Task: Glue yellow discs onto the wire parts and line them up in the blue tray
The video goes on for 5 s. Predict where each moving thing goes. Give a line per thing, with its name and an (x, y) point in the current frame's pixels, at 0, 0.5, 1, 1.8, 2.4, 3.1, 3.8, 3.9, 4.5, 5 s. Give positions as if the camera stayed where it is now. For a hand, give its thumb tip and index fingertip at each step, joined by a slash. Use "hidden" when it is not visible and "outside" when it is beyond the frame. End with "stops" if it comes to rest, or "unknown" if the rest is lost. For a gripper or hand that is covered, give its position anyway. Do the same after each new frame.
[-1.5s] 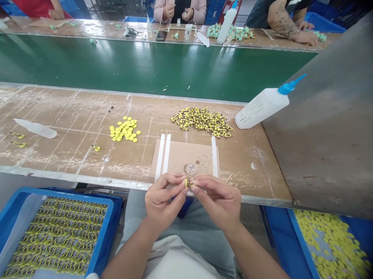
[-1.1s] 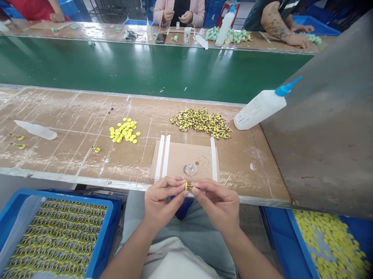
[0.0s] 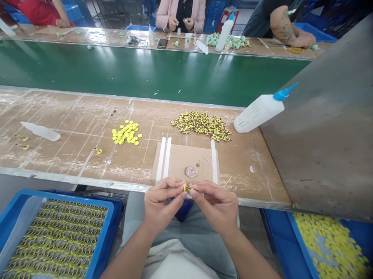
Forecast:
yellow disc with black-and-yellow part attached: (186, 188) (181, 185) (172, 182) (95, 141) stops
yellow disc: hidden hidden hidden hidden hidden hidden (161, 199) (173, 208) (191, 213) (181, 194)
left hand: (185, 195)/(187, 188) (181, 191)/(181, 184) (175, 188)/(171, 183) (89, 176)/(85, 176) unknown
right hand: (192, 192)/(194, 191) (189, 190)/(190, 187) (177, 182)/(181, 177) (98, 141)/(98, 140) (103, 132)/(105, 131) (137, 140)/(136, 137) (162, 205)/(155, 189) (176, 214)/(166, 198) (205, 163)/(204, 156) (214, 140)/(215, 137)

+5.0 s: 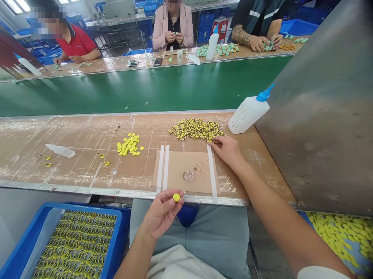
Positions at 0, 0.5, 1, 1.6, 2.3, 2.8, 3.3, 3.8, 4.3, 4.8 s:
yellow disc: (177, 197) (179, 195) (175, 190) (170, 186) (168, 183) (168, 182) (169, 169) (173, 166) stops
black-and-yellow wire part: hidden hidden hidden (216, 145) (212, 143) (211, 150) (210, 146) (191, 167) (190, 169) (188, 171)
left hand: (175, 201)/(174, 192) (180, 198)/(179, 190) (174, 192)/(174, 186) (169, 188)/(167, 181) (168, 186)/(166, 179) (168, 185)/(166, 178) (169, 172)/(167, 166) (174, 168)/(173, 162) stops
right hand: (210, 143)/(211, 141) (213, 145)/(213, 140) (218, 144)/(216, 143) (219, 149)/(217, 146) (214, 144)/(213, 145) (209, 152)/(210, 147) (210, 151)/(210, 148) (194, 168)/(192, 164) (193, 170)/(192, 168) (191, 172)/(190, 171)

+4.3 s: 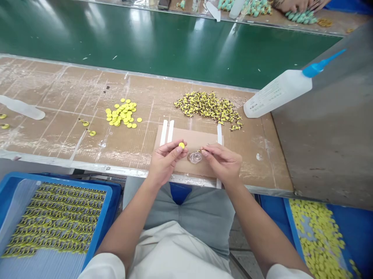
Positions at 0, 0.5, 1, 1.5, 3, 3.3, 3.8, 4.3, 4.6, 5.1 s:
yellow disc: (182, 145) (182, 145) (181, 145) (181, 145) (188, 163) (188, 164) (188, 165) (188, 165) (188, 164) (191, 165)
black-and-yellow wire part: (200, 150) (198, 152) (200, 151) (199, 152) (193, 162) stops
left hand: (183, 148)/(181, 140) (183, 148)/(182, 140) (182, 147)/(182, 140) (183, 148)/(182, 140) (186, 164)/(190, 157) (187, 164)/(189, 158) (187, 166)/(189, 158) (188, 166)/(188, 159) (188, 166)/(188, 159) (191, 173)/(192, 159)
right hand: (203, 152)/(202, 149) (202, 154)/(200, 152) (204, 153)/(203, 149) (204, 154)/(201, 148) (200, 164)/(201, 157) (198, 166)/(201, 159) (197, 167)/(200, 161) (198, 167)/(198, 164) (197, 167)/(197, 163) (198, 169)/(200, 165)

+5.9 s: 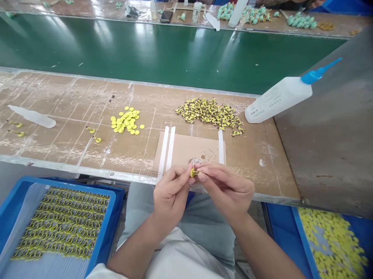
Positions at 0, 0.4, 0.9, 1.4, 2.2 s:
right hand: (200, 177)/(202, 173) (199, 174)/(200, 168) stops

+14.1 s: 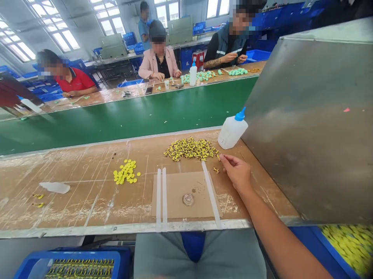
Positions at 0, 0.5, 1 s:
black-and-yellow wire part: (219, 157) (212, 165) (209, 165)
right hand: (222, 157)/(221, 158) (211, 167)/(210, 166) (211, 168)/(210, 166)

